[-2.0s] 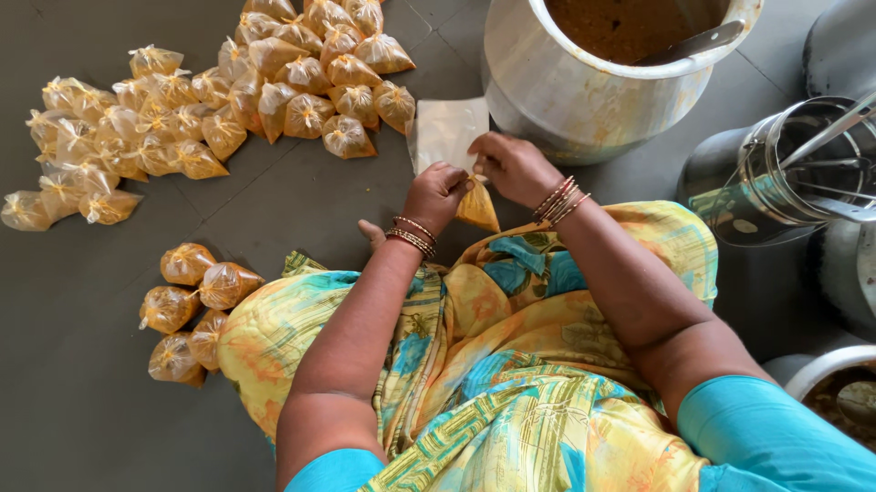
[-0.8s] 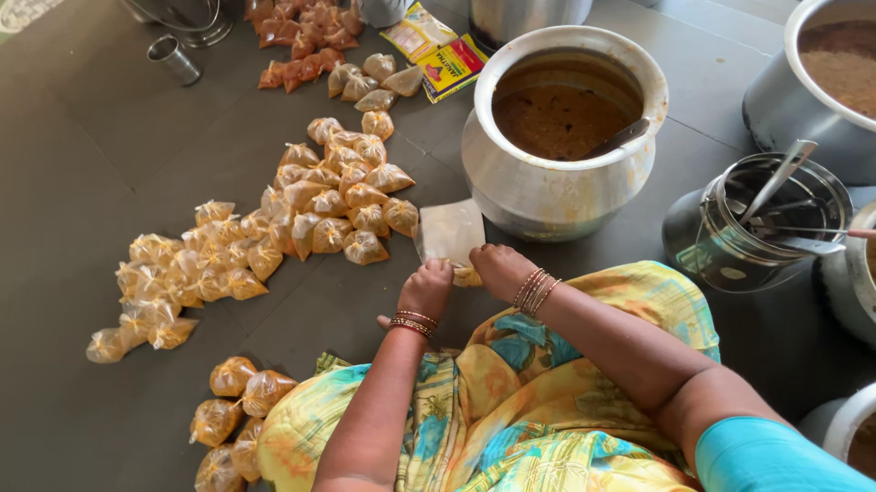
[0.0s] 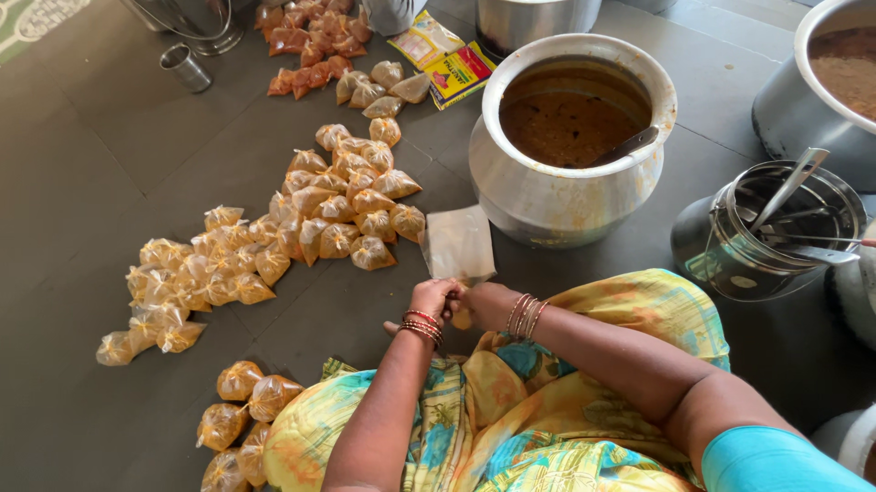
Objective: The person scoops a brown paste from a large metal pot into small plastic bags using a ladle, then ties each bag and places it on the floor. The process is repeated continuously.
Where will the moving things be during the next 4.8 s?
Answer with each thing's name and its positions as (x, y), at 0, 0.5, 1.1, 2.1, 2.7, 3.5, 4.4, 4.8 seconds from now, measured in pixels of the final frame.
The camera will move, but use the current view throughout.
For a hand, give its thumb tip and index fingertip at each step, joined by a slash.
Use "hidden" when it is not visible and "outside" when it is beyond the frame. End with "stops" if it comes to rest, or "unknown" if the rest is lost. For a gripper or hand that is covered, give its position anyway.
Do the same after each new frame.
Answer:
small clear plastic bag of brown paste: (461, 314) (459, 311) (464, 312) (474, 301) (510, 278) (512, 288) (470, 313) (473, 306)
left hand: (453, 278)/(456, 288) (454, 286)/(455, 295) (465, 293)/(457, 293) (462, 282)/(461, 275) (487, 255)/(483, 253) (510, 255)/(507, 258) (470, 290)/(476, 293) (465, 291)/(462, 288)
right hand: (476, 315)/(476, 311) (468, 300)/(462, 290) (469, 288)/(460, 284) (466, 274)/(465, 271) (506, 237)/(500, 236) (499, 261)/(494, 259) (470, 300)/(477, 294) (473, 293)/(480, 290)

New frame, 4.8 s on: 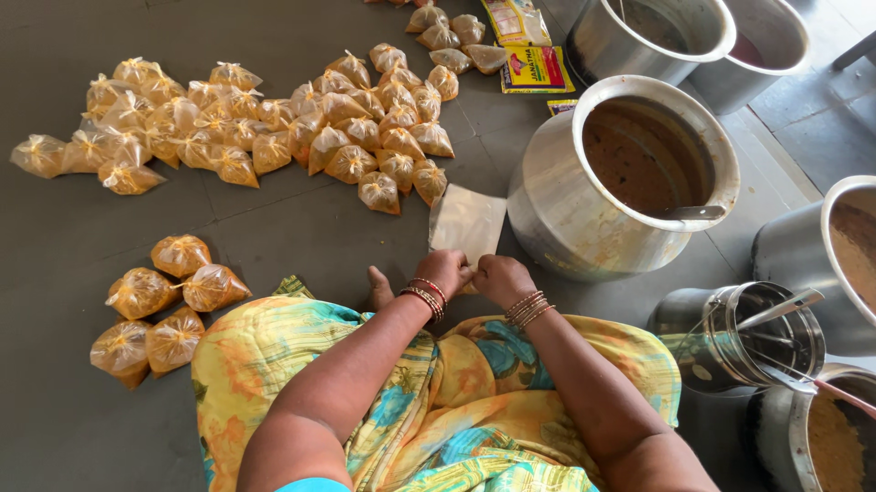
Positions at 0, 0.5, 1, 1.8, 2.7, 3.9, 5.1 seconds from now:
small clear plastic bag of brown paste: (468, 286) (459, 292) (455, 298) (457, 296) (490, 276) (464, 287) (488, 280)
left hand: (467, 269)/(464, 265) (457, 267)/(454, 264) (456, 272)/(449, 267) (455, 270)/(452, 272) (487, 259)/(483, 259) (482, 256)/(477, 267) (482, 260)/(482, 261)
right hand: (477, 274)/(482, 275) (464, 293)/(467, 289) (461, 292)/(466, 286) (457, 285)/(459, 280) (492, 267)/(498, 265) (477, 281)/(480, 272) (497, 263)/(487, 250)

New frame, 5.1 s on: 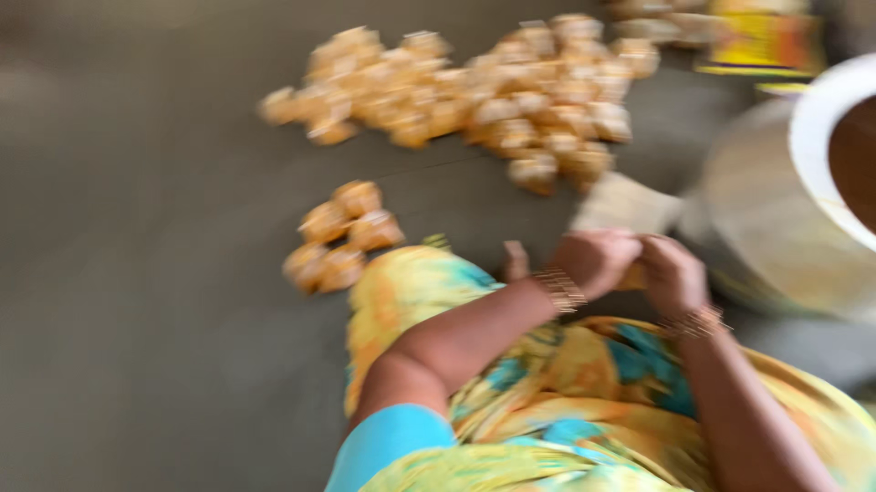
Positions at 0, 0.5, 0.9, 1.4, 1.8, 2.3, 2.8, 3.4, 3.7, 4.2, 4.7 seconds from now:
small clear plastic bag of brown paste: (631, 276) (613, 292) (596, 300) (577, 287) (566, 273) (569, 277) (569, 278) (574, 284) (576, 280) (585, 273) (593, 271)
left hand: (629, 253)/(628, 254) (614, 265)/(613, 267) (602, 268)/(601, 262) (575, 261)/(568, 256) (568, 252)/(567, 256) (573, 254)/(577, 258) (576, 255)/(571, 257) (577, 263)/(578, 259) (579, 255)/(579, 254) (588, 255)/(583, 253) (594, 251)/(593, 249)
right hand: (647, 260)/(637, 243) (614, 264)/(606, 261) (596, 267)/(591, 265) (582, 265)/(577, 259) (580, 269)/(591, 259) (582, 265)/(592, 260) (584, 257)/(588, 259) (584, 269)/(587, 266) (579, 276)/(584, 265) (597, 266)/(603, 264) (607, 255)/(612, 255)

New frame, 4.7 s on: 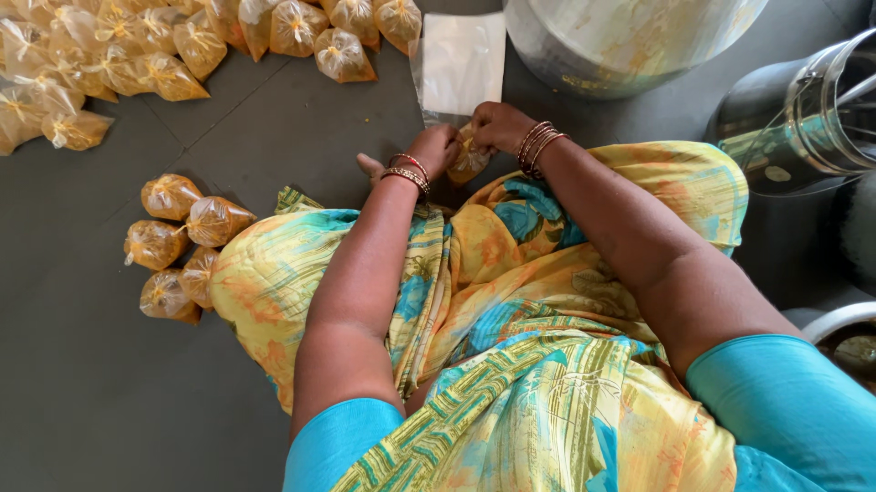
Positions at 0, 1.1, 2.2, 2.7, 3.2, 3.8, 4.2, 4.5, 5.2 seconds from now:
small clear plastic bag of brown paste: (468, 160) (467, 162) (459, 164) (449, 185) (450, 167) (458, 185) (465, 173) (462, 152) (478, 147)
left hand: (459, 141)/(459, 138) (457, 153)/(461, 144) (449, 149)/(445, 144) (440, 146)/(439, 151) (442, 153)/(438, 156) (446, 147)/(449, 154) (456, 144)/(454, 147) (454, 133)/(452, 126) (460, 132)/(464, 116)
right hand: (472, 139)/(477, 136) (471, 146)/(469, 135) (463, 146)/(466, 138) (466, 157)/(472, 155) (462, 158)/(466, 158) (464, 167)/(458, 152) (472, 146)/(476, 135) (470, 138)/(472, 125) (470, 119)/(463, 111)

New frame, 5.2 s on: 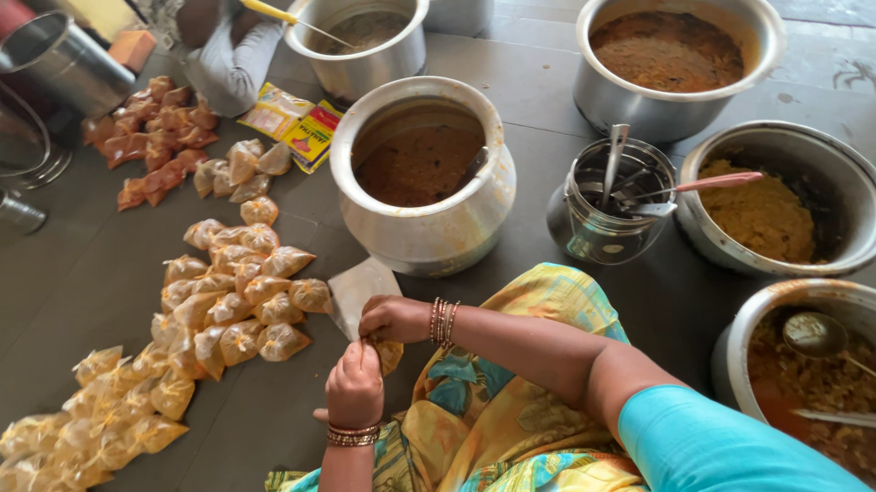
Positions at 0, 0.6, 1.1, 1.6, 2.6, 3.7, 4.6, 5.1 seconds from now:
left hand: (367, 353)/(363, 341) (374, 335)/(373, 332) (372, 336)/(371, 334) (376, 331)/(372, 329) (377, 333)/(375, 325) (370, 330)/(376, 334) (374, 338)/(375, 331) (366, 339)/(364, 337)
right hand: (372, 338)/(363, 336) (384, 332)/(375, 326) (382, 327)/(361, 311) (383, 324)/(375, 311) (387, 325)/(372, 311) (374, 325)/(357, 313) (373, 332)/(373, 317) (381, 326)/(378, 317)

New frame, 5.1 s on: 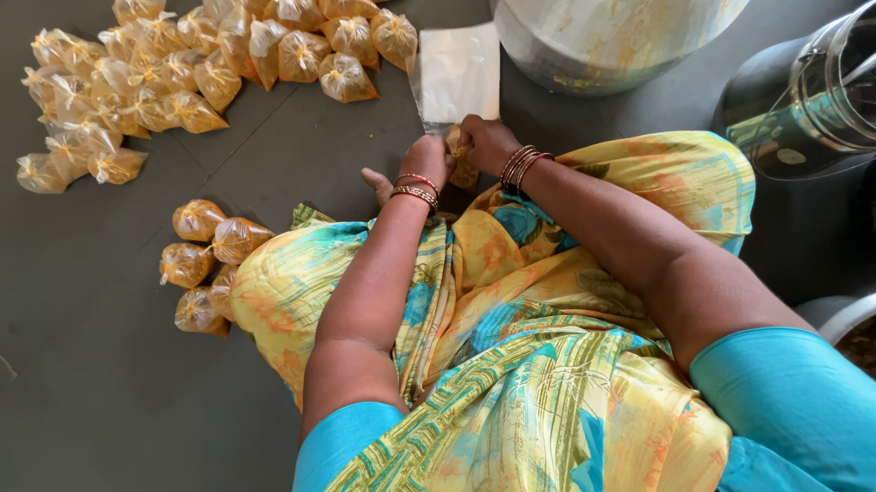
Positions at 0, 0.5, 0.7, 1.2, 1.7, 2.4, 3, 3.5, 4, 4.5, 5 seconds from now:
small clear plastic bag of brown paste: (461, 165) (457, 164) (461, 161) (464, 163) (465, 161) (462, 166) (454, 176) (453, 183) (454, 179) (454, 184) (453, 189)
left hand: (447, 154)/(445, 152) (446, 151)/(445, 150) (447, 153)/(451, 151) (457, 159)/(454, 146) (458, 159)/(453, 154) (457, 158)/(453, 153) (447, 174)/(447, 171) stops
right hand: (467, 148)/(468, 137) (471, 154)/(469, 142) (478, 143)/(480, 140) (472, 157)/(472, 152) (477, 153)/(464, 150) (474, 151)/(476, 149) (451, 163)/(458, 160) (454, 173)/(459, 168) (450, 185)/(456, 174) (456, 176)/(462, 169) (453, 172)/(458, 168)

